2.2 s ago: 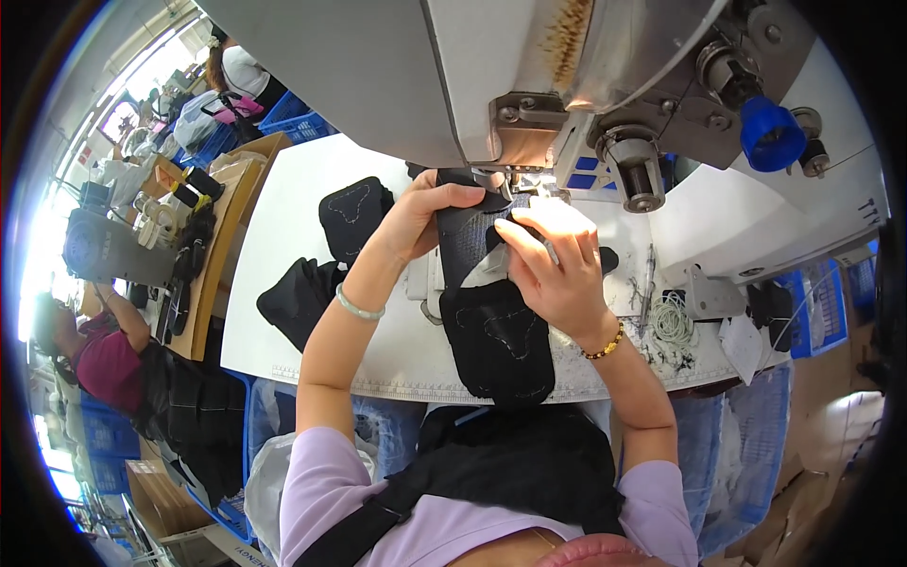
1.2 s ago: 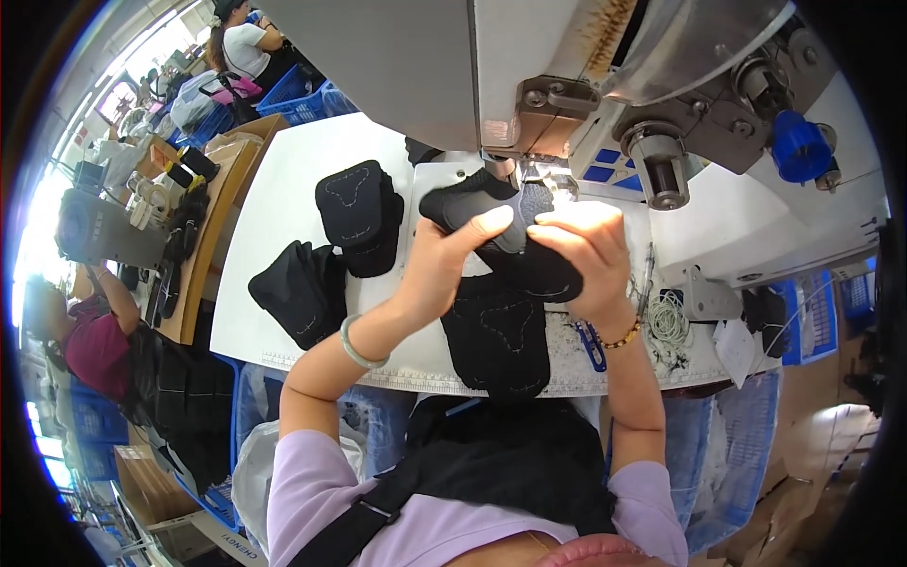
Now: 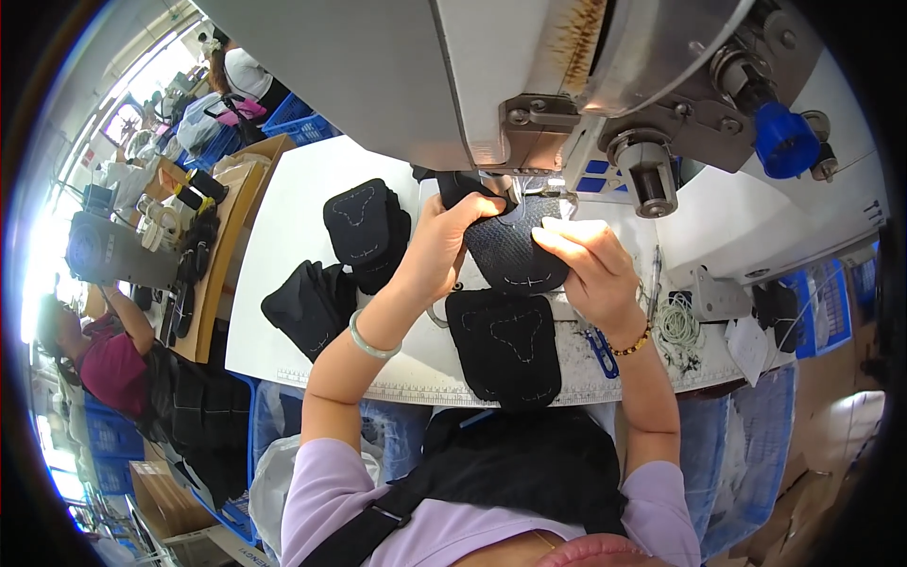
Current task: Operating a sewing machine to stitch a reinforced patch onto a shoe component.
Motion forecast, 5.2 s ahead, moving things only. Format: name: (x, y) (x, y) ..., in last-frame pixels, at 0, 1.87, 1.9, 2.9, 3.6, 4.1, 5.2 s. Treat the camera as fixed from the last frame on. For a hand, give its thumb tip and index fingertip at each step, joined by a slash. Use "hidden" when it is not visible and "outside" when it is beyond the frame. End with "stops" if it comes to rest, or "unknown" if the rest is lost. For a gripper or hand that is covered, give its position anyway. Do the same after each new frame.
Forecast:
black mesh shoe tongue with patch: (510, 237) (297, 309) stops
black mesh shoe tongue: (510, 346) (514, 351) (514, 351) (509, 299) (510, 282) (507, 286) (503, 248)
black T-shaped patch: hidden (592, 253) (592, 253) (521, 271) (524, 261) (520, 259) (494, 208)
left hand: (490, 199)/(501, 199) (497, 337)/(484, 304) (499, 339)/(486, 305) (510, 274)/(521, 268) (514, 268)/(521, 263) (508, 266)/(518, 260) (490, 187)/(501, 182)
right hand: (564, 258)/(539, 236) (601, 281)/(609, 268) (600, 282)/(608, 270) (533, 303)/(558, 283) (531, 278)/(544, 292) (527, 278)/(546, 287) (523, 260)/(521, 220)

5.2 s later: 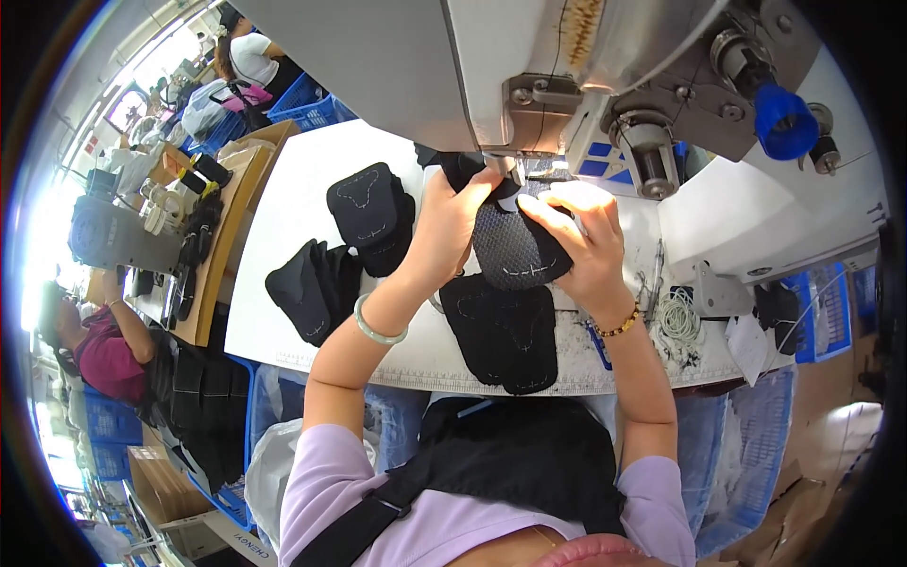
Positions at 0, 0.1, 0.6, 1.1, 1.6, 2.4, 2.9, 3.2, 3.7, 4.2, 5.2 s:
black T-shaped patch: (499, 193) (501, 190) (505, 192) (504, 188) (492, 184) (480, 186) (484, 202) (490, 219) (513, 220) (528, 216) (525, 211)
left hand: (496, 172)/(507, 168) (496, 172)/(506, 167) (506, 188)/(512, 184) (498, 180)/(511, 178) (496, 180)/(514, 182) (458, 200)/(498, 203) (488, 176)/(491, 176) (493, 190)/(498, 179) (501, 201)/(507, 199) (497, 242)/(509, 200) (491, 218)/(515, 199)
right hand: (526, 246)/(526, 206) (528, 244)/(527, 207) (535, 249)/(530, 206) (561, 250)/(533, 216) (559, 245)/(542, 218) (588, 207)/(586, 180) (598, 207)/(603, 189) (555, 236)/(550, 225) stops

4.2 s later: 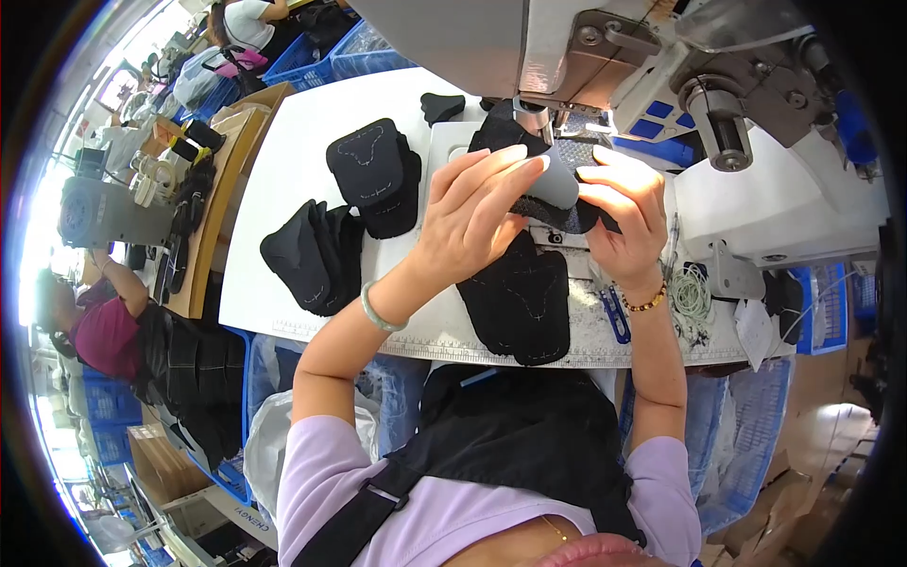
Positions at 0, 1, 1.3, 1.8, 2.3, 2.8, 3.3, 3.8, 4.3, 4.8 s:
black mesh shoe tongue: (536, 177) (545, 183) (533, 172) (539, 156) (539, 155) (541, 157) (509, 170) (540, 195) (538, 178) (532, 170)
black T-shaped patch: (553, 181) (550, 176) (541, 162) (530, 153) (531, 148) (513, 155) (496, 162) (542, 191) (542, 174) (538, 156)
left hand: (516, 207)/(536, 162) (511, 181)/(540, 162) (507, 169)/(530, 150) (492, 153)/(516, 140) (500, 162)/(522, 146) (502, 176)/(524, 153) (494, 176)/(522, 140) (495, 217)/(533, 169) (504, 188)/(531, 155) (505, 167)/(527, 140)
right hand: (581, 201)/(579, 190) (578, 205)/(574, 188) (568, 200)/(557, 181) (552, 192)/(555, 169) (547, 197)/(546, 181) (556, 191)/(558, 172) (563, 181)/(566, 157) (555, 228)/(554, 215) (564, 218)/(558, 204) (565, 198)/(556, 177)

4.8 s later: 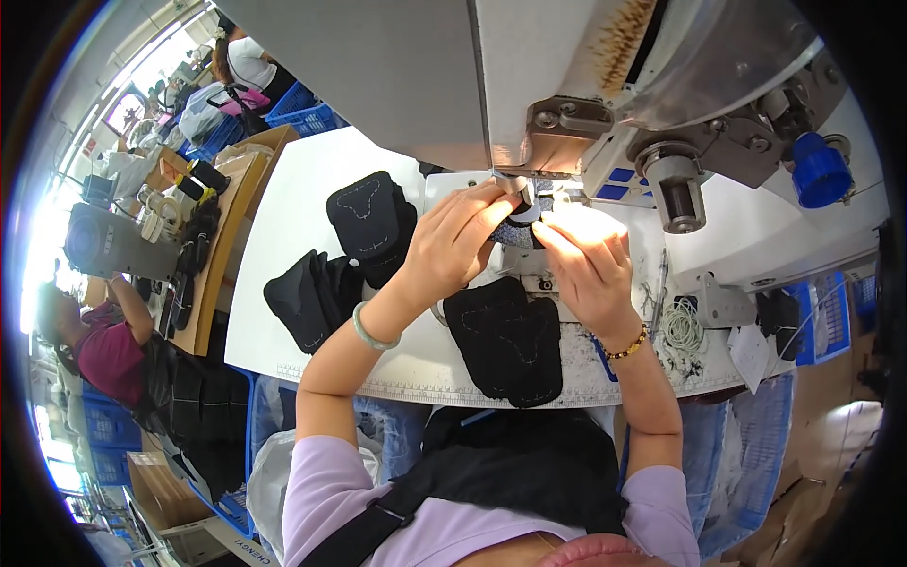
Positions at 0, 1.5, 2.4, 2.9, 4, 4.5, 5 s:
black mesh shoe tongue: (516, 224) (491, 241) (505, 251) (546, 255) (514, 237) (521, 238) (316, 246)
black T-shaped patch: (522, 210) (484, 201) (495, 235) (509, 238) (500, 195) (505, 201) (304, 227)
black T-shaped patch: hidden (621, 263) (621, 263) (621, 263) (621, 263) (621, 263) (602, 263)
left hand: (492, 221)/(510, 195) (497, 200)/(510, 186) (507, 224)/(515, 216) (540, 240)/(539, 233) (495, 196)/(509, 199) (487, 193)/(502, 189) (292, 247)/(283, 229)
right hand: (548, 249)/(538, 230) (529, 259)/(518, 240) (558, 254)/(552, 237) (575, 252)/(575, 228) (581, 251)/(559, 232) (609, 226)/(610, 211) (613, 265)/(619, 247)

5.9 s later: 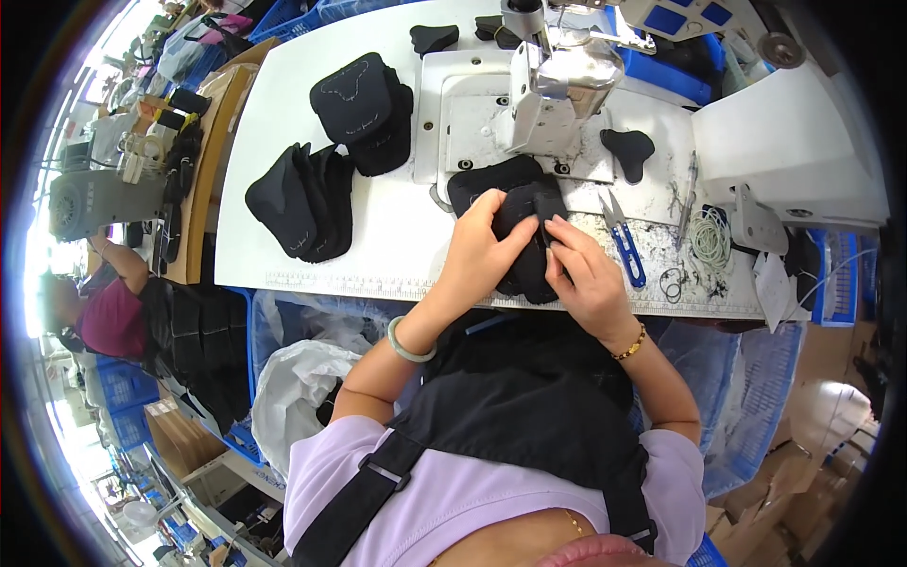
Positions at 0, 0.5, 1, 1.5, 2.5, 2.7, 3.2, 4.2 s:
black mesh shoe tongue: (526, 234) (547, 169) (541, 168) (538, 169) (539, 107) (539, 105) (532, 98) (534, 79)
black T-shaped patch: (544, 213) (565, 155) (549, 145) (541, 145) (524, 74) (526, 76) (526, 74) (508, 57)
left hand: (531, 227)/(516, 193) (554, 164)/(559, 146) (546, 162)/(557, 153) (536, 157)/(549, 151) (513, 54)/(525, 47) stops
right hand: (552, 254)/(556, 245) (575, 185)/(600, 173) (571, 163)/(588, 170) (561, 166)/(578, 169) (562, 135)/(560, 92) (561, 137)/(558, 93) (564, 139)/(556, 94) (587, 136)/(560, 100)

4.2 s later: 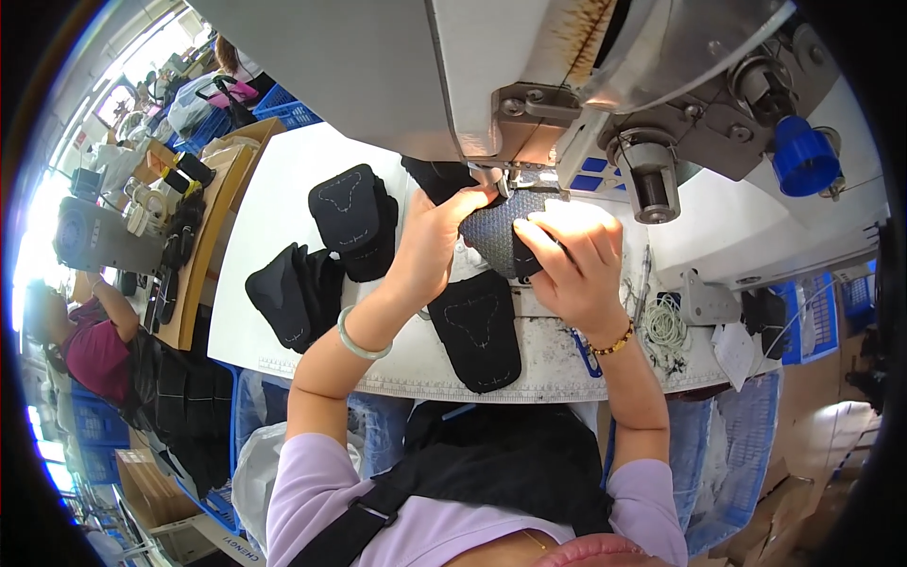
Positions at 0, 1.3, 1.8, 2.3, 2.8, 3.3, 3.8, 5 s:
black mesh shoe tongue: (493, 224) (498, 216) (483, 226) (491, 223) (499, 223) (504, 218) (506, 217) (507, 210)
black T-shaped patch: (479, 187) (465, 188) (473, 223) (505, 227) (515, 228) (506, 204) (520, 224) (498, 203)
left hand: (483, 189)/(495, 182) (430, 178)/(451, 163) (473, 192)/(484, 185) (490, 210)/(495, 206) (471, 254)/(494, 218) (496, 245)/(515, 229) (487, 242)/(508, 219) (472, 211)/(490, 195)
right hand: (544, 254)/(520, 227) (576, 197)/(571, 169) (566, 228)/(570, 214) (529, 250)/(549, 235) (540, 257)/(541, 241) (548, 247)/(551, 238) (550, 246)/(551, 235) (509, 239)/(515, 219)

